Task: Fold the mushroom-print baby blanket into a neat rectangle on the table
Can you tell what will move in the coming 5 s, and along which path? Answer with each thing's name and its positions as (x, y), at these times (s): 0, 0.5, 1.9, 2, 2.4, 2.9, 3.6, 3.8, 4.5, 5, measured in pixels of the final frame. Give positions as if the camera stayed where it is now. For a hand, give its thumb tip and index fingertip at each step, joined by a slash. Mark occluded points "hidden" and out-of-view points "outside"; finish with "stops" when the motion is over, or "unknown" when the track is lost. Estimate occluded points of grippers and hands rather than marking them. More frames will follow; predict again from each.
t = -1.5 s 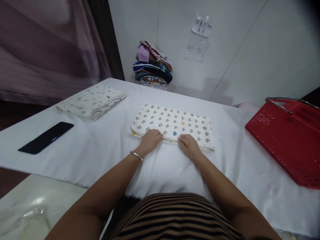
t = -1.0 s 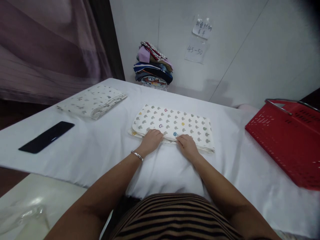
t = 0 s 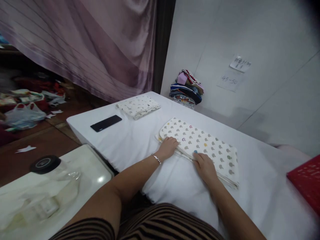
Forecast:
white mushroom-print baby blanket: (198, 144) (198, 143) (195, 140) (195, 140) (195, 140) (195, 139) (194, 139) (195, 139) (196, 141) (196, 141)
left hand: (174, 146)/(177, 146) (172, 146)/(174, 147) (174, 149)/(175, 148) (174, 148)/(175, 147) (174, 148)/(174, 145) (175, 147)/(174, 144) (175, 147)/(175, 145) (174, 147)/(175, 145) (175, 149)/(178, 149) (178, 151)/(178, 149)
right hand: (194, 160)/(193, 155) (186, 154)/(184, 152) (199, 166)/(195, 160) (214, 173)/(209, 167) (245, 186)/(241, 186) (234, 175)/(239, 185) (232, 179)/(238, 187) (231, 178)/(238, 187) (237, 178)/(244, 181) (240, 179)/(237, 178)

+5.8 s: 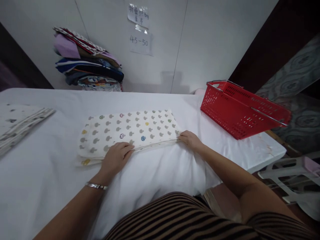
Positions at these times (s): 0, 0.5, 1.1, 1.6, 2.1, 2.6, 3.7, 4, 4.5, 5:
white mushroom-print baby blanket: (133, 130) (133, 130) (132, 131) (133, 130) (132, 130) (132, 130) (139, 132) stops
left hand: (132, 150)/(134, 148) (132, 151)/(134, 148) (132, 152)/(134, 148) (132, 153)/(134, 148) (132, 153)/(135, 149) (132, 153)/(134, 148) (125, 159)/(130, 156) (89, 166)/(95, 164) (86, 163)/(90, 170) (88, 160)/(91, 163)
right hand: (180, 139)/(177, 139) (178, 139)/(178, 141) (180, 140)/(178, 140) (180, 139)/(177, 139) (181, 140)/(177, 138) (183, 137)/(180, 135) (165, 148)/(160, 138) (165, 148)/(160, 138) (142, 153)/(137, 145) (94, 157)/(89, 156)

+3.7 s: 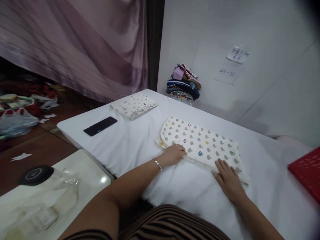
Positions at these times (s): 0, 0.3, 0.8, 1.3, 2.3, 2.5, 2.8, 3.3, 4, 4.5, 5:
white mushroom-print baby blanket: (200, 143) (200, 142) (200, 143) (200, 142) (198, 140) (198, 140) (198, 140) (198, 140) (196, 139) (193, 138) (192, 141)
left hand: (182, 157)/(186, 157) (164, 145)/(165, 146) (163, 142)/(161, 147) (163, 140)/(162, 143) (161, 139)/(160, 144) (161, 139)/(161, 143) (163, 136)/(162, 143) (160, 138)/(158, 144) stops
right hand: (216, 173)/(215, 161) (216, 174)/(215, 161) (196, 162)/(194, 152) (167, 142)/(164, 138) (166, 141)/(166, 144) (163, 142)/(163, 144) (163, 142)/(163, 144) (179, 143)/(175, 141) (179, 139)/(178, 132) (199, 136)/(200, 131) (216, 141)/(220, 136)

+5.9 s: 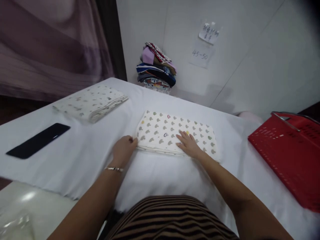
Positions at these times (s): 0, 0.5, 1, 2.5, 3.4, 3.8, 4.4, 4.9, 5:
left hand: (136, 139)/(134, 144) (143, 141)/(143, 139) (151, 148)/(152, 148) (151, 146)/(153, 144) (148, 146)/(151, 147) (148, 150)/(151, 151) stops
right hand: (177, 144)/(176, 136) (166, 151)/(163, 150) (165, 149)/(162, 150) (167, 147)/(165, 151) (165, 150)/(163, 153) (163, 151)/(161, 151) stops

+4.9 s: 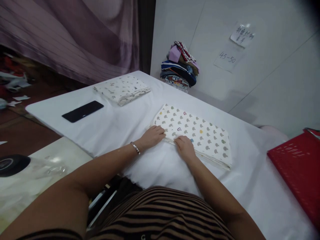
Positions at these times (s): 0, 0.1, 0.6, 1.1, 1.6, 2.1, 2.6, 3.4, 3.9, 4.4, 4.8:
left hand: (163, 137)/(163, 137) (163, 138)/(163, 138) (162, 136)/(162, 137) (164, 135)/(164, 136) (164, 136)/(164, 138) (170, 140)/(168, 141) (170, 139)/(168, 141) (169, 139)/(169, 140) (169, 139)/(170, 140) (165, 137)/(165, 138) (165, 137)/(165, 138)

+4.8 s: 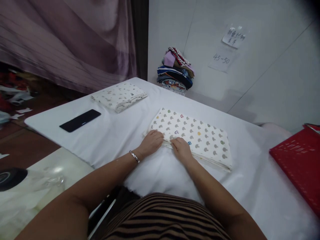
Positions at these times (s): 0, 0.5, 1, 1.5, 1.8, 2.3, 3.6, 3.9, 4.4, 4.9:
left hand: (162, 141)/(163, 142) (162, 141)/(162, 141) (164, 141)/(161, 144) (163, 143)/(161, 144) (164, 142)/(164, 143) (165, 141)/(163, 144) (168, 145)/(163, 144) (165, 141)/(164, 142) (161, 141)/(164, 141) (162, 143)/(163, 144)

